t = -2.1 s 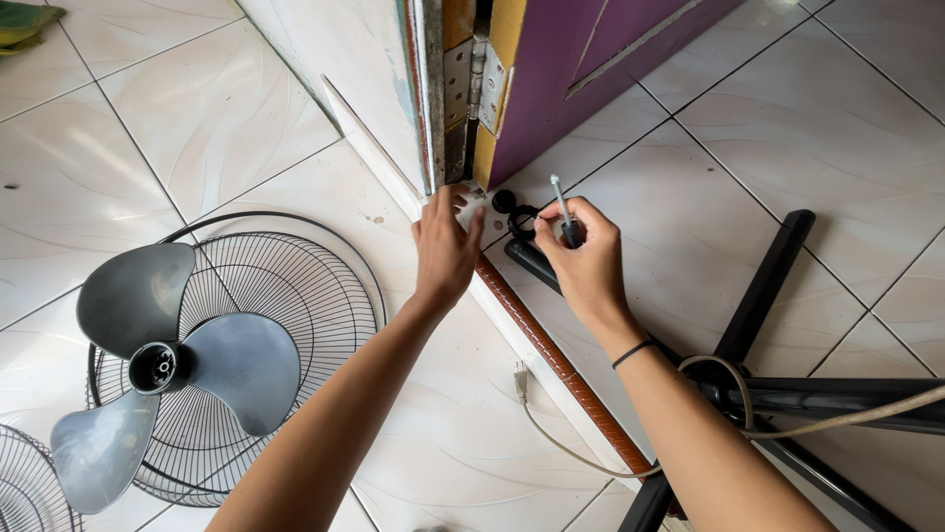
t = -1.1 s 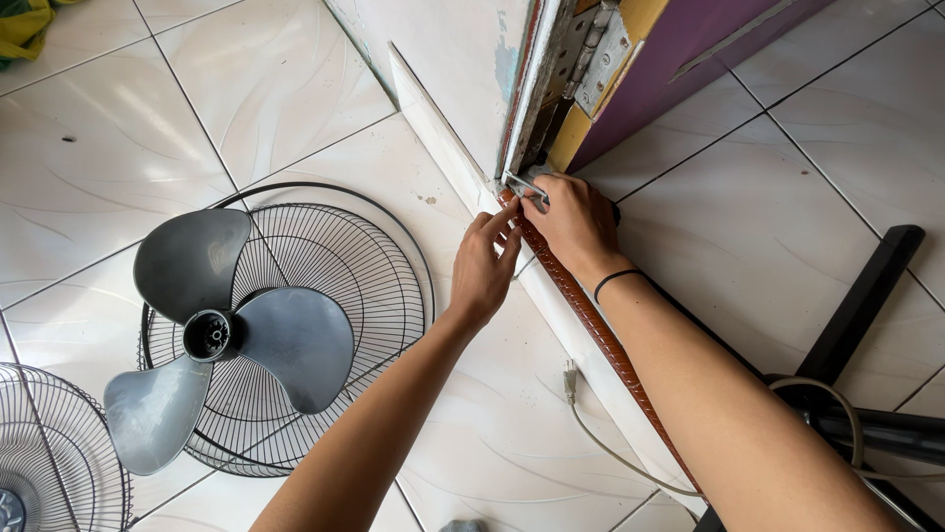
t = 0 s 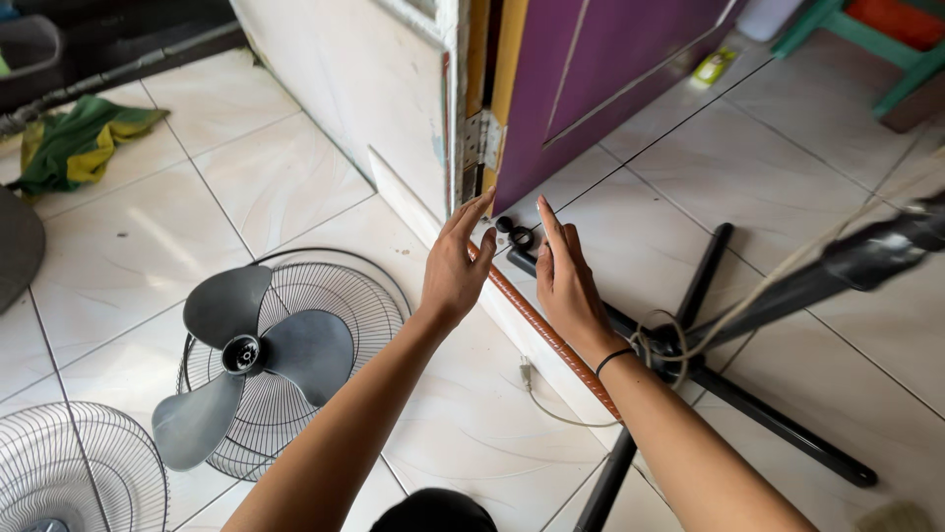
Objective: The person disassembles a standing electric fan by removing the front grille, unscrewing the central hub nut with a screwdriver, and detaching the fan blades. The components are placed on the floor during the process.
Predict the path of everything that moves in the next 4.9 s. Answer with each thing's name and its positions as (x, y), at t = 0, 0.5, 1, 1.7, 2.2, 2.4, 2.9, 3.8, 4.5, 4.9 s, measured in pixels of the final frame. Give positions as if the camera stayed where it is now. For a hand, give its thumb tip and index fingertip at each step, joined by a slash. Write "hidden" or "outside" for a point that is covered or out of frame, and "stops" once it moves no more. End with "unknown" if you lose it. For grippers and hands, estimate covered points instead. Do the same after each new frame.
black-handled screwdriver: hidden (716, 283) outside hidden hidden hidden hidden hidden hidden hidden
left hand: (493, 232)/(491, 184) (665, 236)/(688, 165) outside unknown
right hand: (543, 254)/(545, 199) (691, 287)/(724, 214) outside unknown

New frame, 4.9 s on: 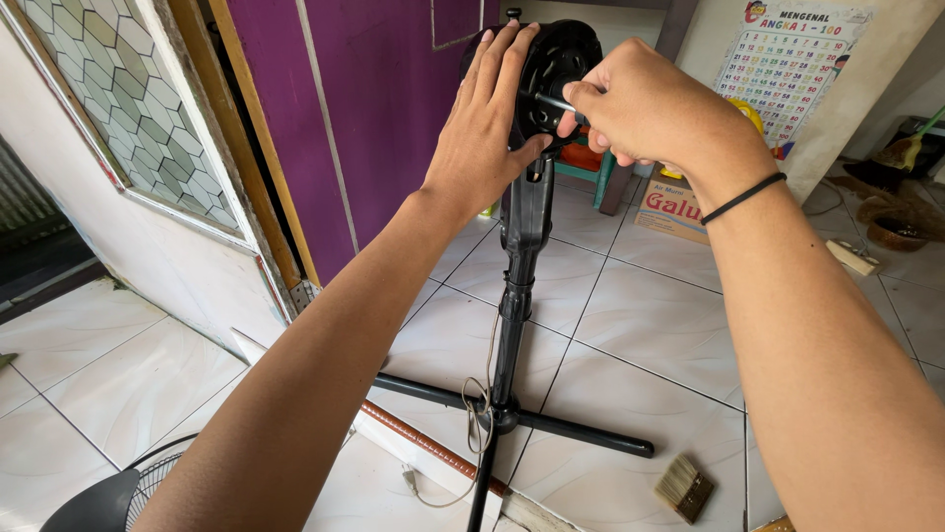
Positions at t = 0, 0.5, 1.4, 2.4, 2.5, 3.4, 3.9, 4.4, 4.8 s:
black-handled screwdriver: (570, 109) (550, 103) (589, 109) (592, 111) (594, 110) (597, 112) (592, 106) stops
left hand: (542, 147)/(530, 29) (544, 142)/(528, 31) (544, 153)/(533, 28) (529, 148)/(537, 82) (529, 148)/(538, 79) (526, 145)/(533, 80) (524, 145)/(532, 88) (521, 146)/(529, 77) (525, 145)/(532, 79)
right hand: (568, 92)/(573, 131) (556, 104)/(592, 128) (600, 89)/(616, 106) (594, 77)/(622, 106) (582, 97)/(614, 109) (579, 95)/(611, 104) (581, 106)/(606, 95) (579, 100)/(603, 99) (580, 96)/(615, 107)

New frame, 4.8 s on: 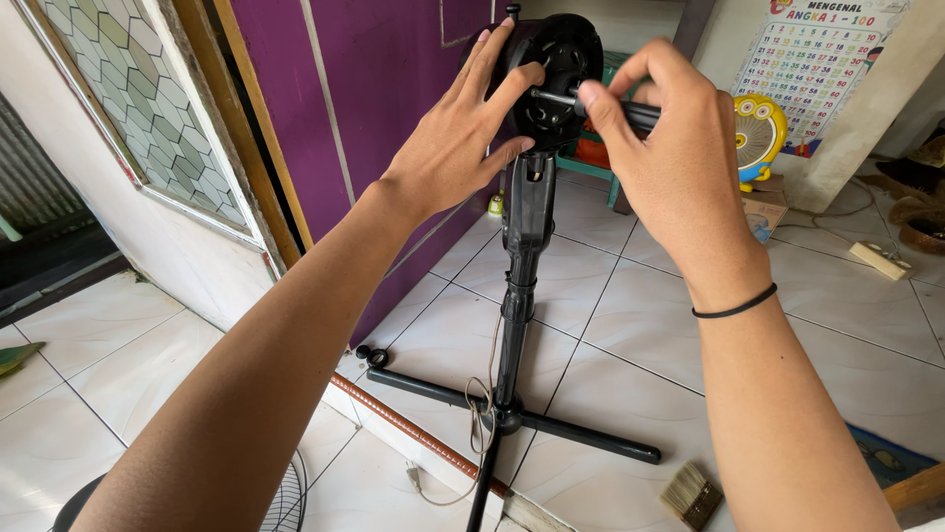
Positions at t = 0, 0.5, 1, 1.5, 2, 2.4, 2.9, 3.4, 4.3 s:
left hand: (530, 143)/(538, 75) (529, 142)/(538, 82) (527, 143)/(535, 85) (528, 143)/(535, 86) (529, 142)/(535, 81) (531, 141)/(538, 77) (530, 105)/(517, 21) (523, 111)/(519, 19) (533, 129)/(542, 76)
right hand: (585, 93)/(621, 104) (583, 101)/(613, 100) (594, 112)/(613, 109) (594, 94)/(616, 109) (588, 94)/(611, 97) (581, 98)/(615, 103) (601, 108)/(624, 114) (590, 101)/(611, 104) (587, 106)/(612, 104)

